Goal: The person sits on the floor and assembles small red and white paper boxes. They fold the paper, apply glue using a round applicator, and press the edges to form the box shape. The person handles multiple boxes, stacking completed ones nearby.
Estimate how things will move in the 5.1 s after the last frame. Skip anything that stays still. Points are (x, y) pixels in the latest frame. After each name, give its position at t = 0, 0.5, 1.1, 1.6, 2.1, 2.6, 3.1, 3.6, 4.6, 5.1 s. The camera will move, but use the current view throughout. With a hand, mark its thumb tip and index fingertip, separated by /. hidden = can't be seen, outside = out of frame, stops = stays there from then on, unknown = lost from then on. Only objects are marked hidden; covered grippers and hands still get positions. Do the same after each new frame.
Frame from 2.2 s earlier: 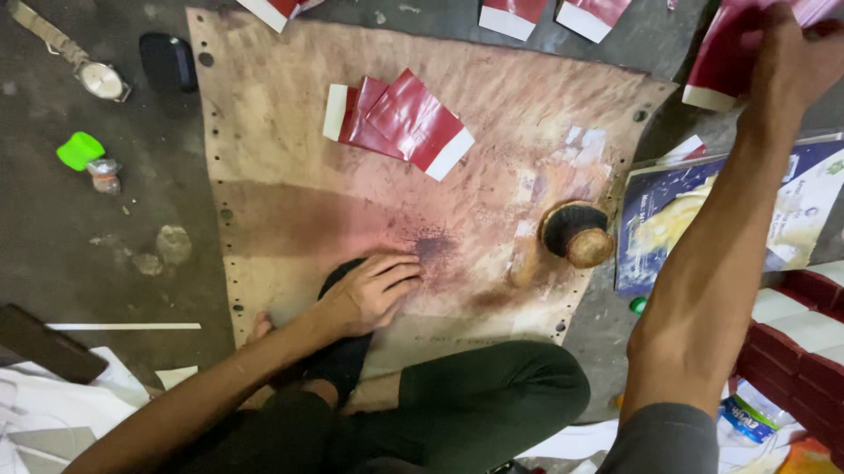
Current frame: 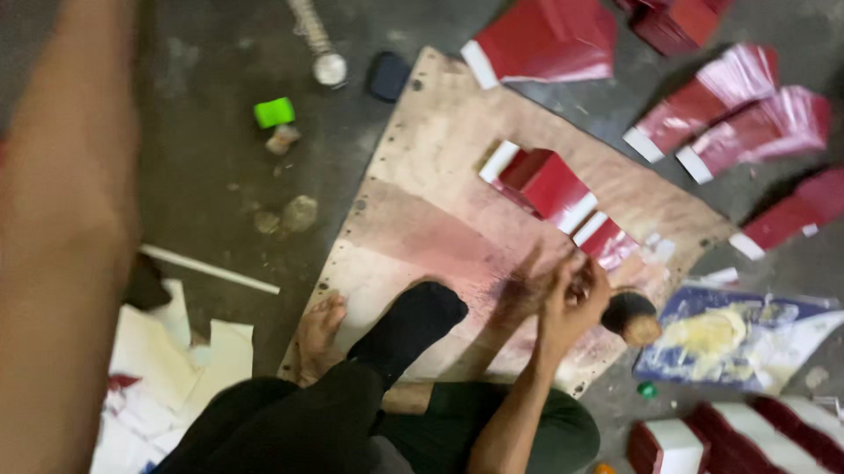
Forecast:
bundle of flat red and white paper box blanks: hidden hidden (250, 139) (467, 324) (522, 322) (478, 311) (492, 301) (497, 292) (484, 298) (491, 299)
small folded red and white paper box: (604, 240) (591, 227) (570, 207) hidden hidden hidden hidden hidden hidden hidden
right hand: (563, 265)/(599, 263) (605, 250)/(626, 238) (542, 267)/(599, 258) (474, 333)/(516, 303) (496, 360)/(570, 367) (461, 338)/(529, 301) (472, 326)/(544, 326) (485, 302)/(537, 278) (431, 444)/(486, 351) (486, 322)/(523, 281)

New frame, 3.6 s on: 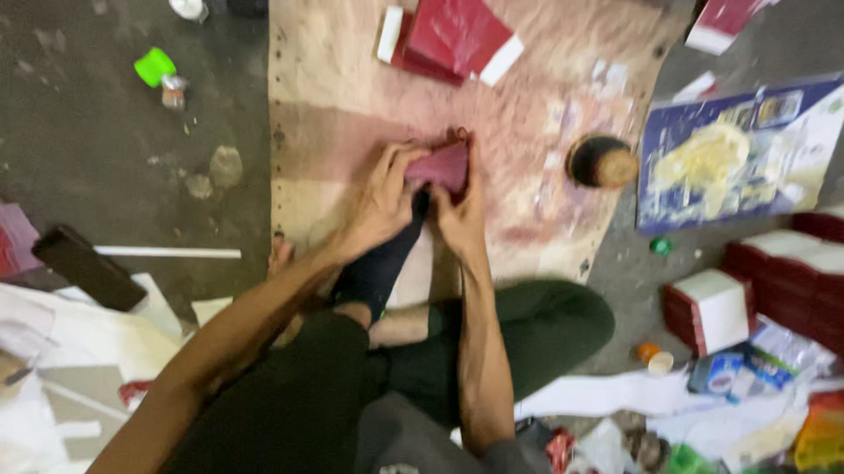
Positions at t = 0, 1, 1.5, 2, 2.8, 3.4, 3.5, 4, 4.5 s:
bundle of flat red and white paper box blanks: (440, 167) (423, 172) (430, 171) (442, 181) (449, 240) (433, 169) (421, 174) (430, 179) (433, 179)
left hand: (413, 188)/(425, 152) (409, 180)/(405, 153) (431, 206)/(428, 152) (422, 165)/(425, 148) (449, 256)/(428, 228) (401, 166)/(410, 149) (400, 180)/(406, 157) (434, 204)/(425, 156) (423, 182)/(424, 162)
right hand: (435, 184)/(479, 139) (357, 288)/(397, 184) (435, 198)/(467, 150) (428, 205)/(481, 158) (520, 220)/(463, 224) (389, 308)/(420, 214) (370, 278)/(415, 199) (429, 195)/(470, 157) (430, 204)/(482, 167)

